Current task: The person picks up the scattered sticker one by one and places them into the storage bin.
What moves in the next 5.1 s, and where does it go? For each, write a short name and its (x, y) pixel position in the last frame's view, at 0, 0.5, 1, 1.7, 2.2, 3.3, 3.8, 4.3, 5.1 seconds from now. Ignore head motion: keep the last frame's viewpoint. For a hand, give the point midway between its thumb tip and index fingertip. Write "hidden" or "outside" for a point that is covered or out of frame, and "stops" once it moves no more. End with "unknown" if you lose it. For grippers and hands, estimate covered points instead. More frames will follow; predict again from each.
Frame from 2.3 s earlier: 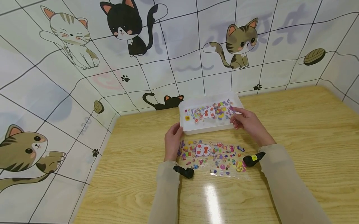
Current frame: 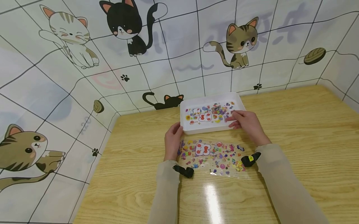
right hand: (235, 112) (234, 113) (233, 115) (221, 127) (218, 133) (219, 144) (220, 144) (220, 143) (223, 144)

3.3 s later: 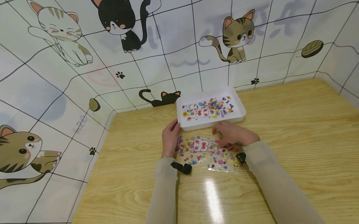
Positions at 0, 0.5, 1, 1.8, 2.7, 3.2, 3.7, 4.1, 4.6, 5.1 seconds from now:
clear sticker sheet with white bunny: (204, 146) (204, 144) (204, 144) (204, 142) (202, 139) (200, 137) (202, 136) (201, 133) (201, 130) (205, 124)
right hand: (217, 141) (218, 140) (218, 139) (221, 140) (218, 136) (215, 133) (216, 130) (216, 128) (216, 124) (220, 116)

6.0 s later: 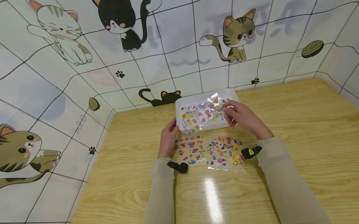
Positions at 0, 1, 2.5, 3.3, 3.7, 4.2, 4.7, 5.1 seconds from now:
clear sticker sheet with white bunny: (206, 114) (209, 107) (209, 110) (209, 108) (210, 110) stops

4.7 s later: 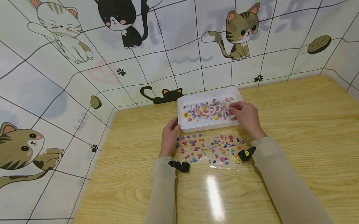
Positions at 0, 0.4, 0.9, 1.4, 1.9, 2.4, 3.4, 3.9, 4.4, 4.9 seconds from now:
right hand: (232, 107) (231, 109) (231, 112) (231, 113) (230, 113) (229, 109) (229, 125) (225, 130) (227, 134) (228, 139)

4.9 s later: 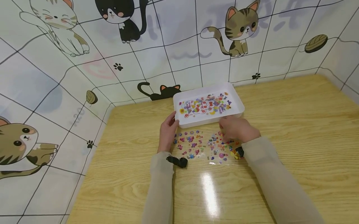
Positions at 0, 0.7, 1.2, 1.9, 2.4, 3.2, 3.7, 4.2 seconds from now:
clear sheet of small colorful stickers: (212, 144) (211, 143) (209, 143) (205, 142) (204, 142) (202, 141) (201, 138) (201, 136)
right hand: (225, 136) (225, 136) (223, 136) (220, 128) (220, 129) (219, 133) stops

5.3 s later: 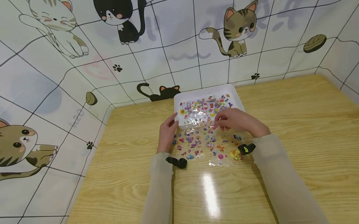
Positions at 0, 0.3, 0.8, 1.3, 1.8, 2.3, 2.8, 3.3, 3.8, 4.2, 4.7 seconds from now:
clear sheet of small colorful stickers: (201, 126) (201, 122) (203, 113) (205, 108) stops
right hand: (219, 124) (219, 122) (221, 114) (222, 107) (223, 105) (225, 106) stops

